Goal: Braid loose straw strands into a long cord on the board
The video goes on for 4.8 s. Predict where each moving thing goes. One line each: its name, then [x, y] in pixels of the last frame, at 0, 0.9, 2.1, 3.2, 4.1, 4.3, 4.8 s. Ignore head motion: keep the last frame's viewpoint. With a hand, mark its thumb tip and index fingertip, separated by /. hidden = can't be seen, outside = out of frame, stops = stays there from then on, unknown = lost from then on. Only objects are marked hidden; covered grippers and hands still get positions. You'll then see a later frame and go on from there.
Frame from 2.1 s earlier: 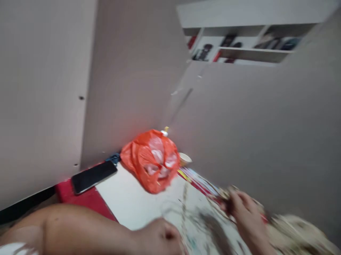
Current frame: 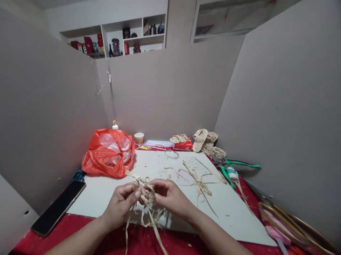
braided straw cord: [145, 190] [150, 157] [148, 185] [146, 188] [164, 151] [166, 153] [167, 151]
left hand: [140, 192]/[143, 204] [138, 190]/[133, 202] [150, 203]/[149, 213] [130, 193]/[125, 202] [119, 172]/[117, 179] [113, 170]/[111, 177] [108, 169]/[108, 175]
right hand: [147, 196]/[144, 192] [160, 181]/[153, 178] [154, 205]/[151, 203] [162, 183]/[160, 181] [252, 115]/[241, 113] [276, 120]/[257, 117] [313, 110]/[270, 101]

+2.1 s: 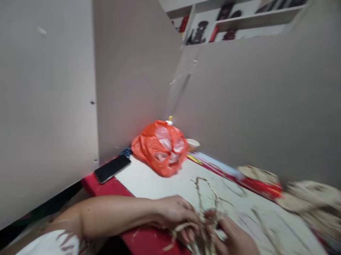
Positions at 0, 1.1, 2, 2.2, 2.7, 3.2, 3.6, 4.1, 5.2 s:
braided straw cord: [205, 202] [220, 211] [277, 185] [279, 190] [284, 190] [257, 203] [202, 189] [216, 208] [257, 225]
left hand: [207, 226]/[202, 233] [198, 203]/[187, 207] [170, 167]/[166, 172] [163, 162]/[160, 167] [157, 157]/[155, 162] [170, 167]/[168, 172] [194, 197]/[190, 204] [216, 214]/[212, 223] [248, 240]/[260, 251]
right hand: [206, 228]/[202, 222] [249, 221]/[243, 215] unknown

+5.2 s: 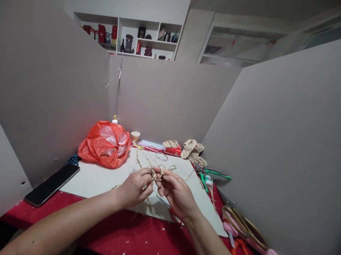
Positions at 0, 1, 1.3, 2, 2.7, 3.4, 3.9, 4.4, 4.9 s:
braided straw cord: [155, 174] [151, 177] [149, 180] [154, 180] [174, 156] [156, 170] [159, 172] [158, 173] [167, 152]
left hand: [152, 185]/[157, 187] [148, 186]/[149, 191] [143, 189]/[143, 193] [149, 196]/[150, 201] unknown
right hand: [162, 177]/[155, 170] [154, 175]/[156, 178] [153, 177]/[156, 185] [159, 167]/[165, 171] [174, 140]/[175, 142] [151, 149]/[151, 150] [151, 150]/[152, 153] [154, 164]/[150, 160] [177, 150]/[176, 152]

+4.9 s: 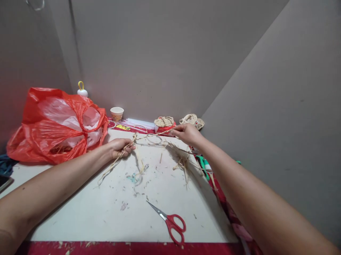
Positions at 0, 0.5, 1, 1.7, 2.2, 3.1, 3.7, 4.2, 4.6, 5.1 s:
braided straw cord: [157, 136] [166, 167] [159, 178] stops
bunch of loose straw strands: [183, 164] [183, 164] [183, 164] [189, 155] [186, 165] [193, 157] [193, 162] [194, 160] [202, 180] [194, 169]
single flat straw strand: hidden hidden hidden hidden hidden [205, 139] [205, 145] [209, 146] [199, 154] [196, 167]
right hand: [170, 132]/[168, 135] [186, 173]/[178, 166] [181, 210]/[177, 211] [190, 157]/[192, 158] [191, 146]/[195, 150] [212, 132]/[216, 135] [209, 129]/[209, 130] [219, 126]/[218, 127] [211, 150]/[199, 147] [177, 148]/[177, 149]

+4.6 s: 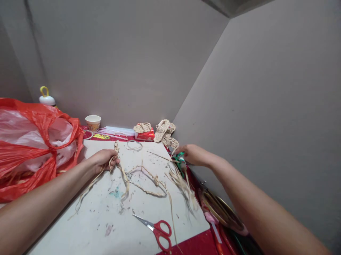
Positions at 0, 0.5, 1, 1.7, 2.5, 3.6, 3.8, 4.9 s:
braided straw cord: [145, 191] [143, 190] [140, 190] [139, 190] [135, 188] [134, 186] [133, 184] [129, 180]
bunch of loose straw strands: [181, 184] [182, 176] stops
single flat straw strand: [175, 157] [174, 169] [143, 156] [139, 167] [129, 181] [126, 177] [129, 167] [107, 178]
right hand: [184, 152]/[175, 150] [157, 153]/[158, 155] [141, 140]/[142, 128] [125, 147]/[129, 151] [117, 158]/[120, 162] [121, 152]/[123, 153] [127, 147]/[130, 147] [117, 153]/[120, 153]

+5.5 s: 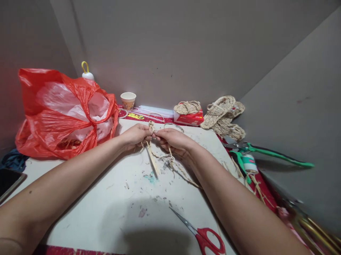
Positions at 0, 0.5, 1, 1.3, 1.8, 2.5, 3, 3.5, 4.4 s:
braided straw cord: [169, 163] [166, 163] [166, 163] [166, 164] [165, 163] [174, 154] [167, 157] [168, 160] [169, 161]
single flat straw strand: [152, 161] [150, 163] [137, 155] [155, 161] [152, 164] [140, 151] [138, 158] [124, 156] [130, 160]
left hand: [154, 134]/[155, 138] [152, 138]/[154, 143] [157, 137]/[158, 141] [159, 142]/[163, 145] [161, 141]/[165, 142] [199, 200]/[189, 178] [156, 132]/[157, 137] unknown
right hand: [152, 134]/[158, 139] [155, 136]/[156, 139] [154, 132]/[158, 133] [154, 132]/[164, 134] [152, 133]/[161, 134] [155, 131]/[165, 132] [154, 135]/[160, 137] [154, 138]/[158, 142] [158, 139]/[161, 143]

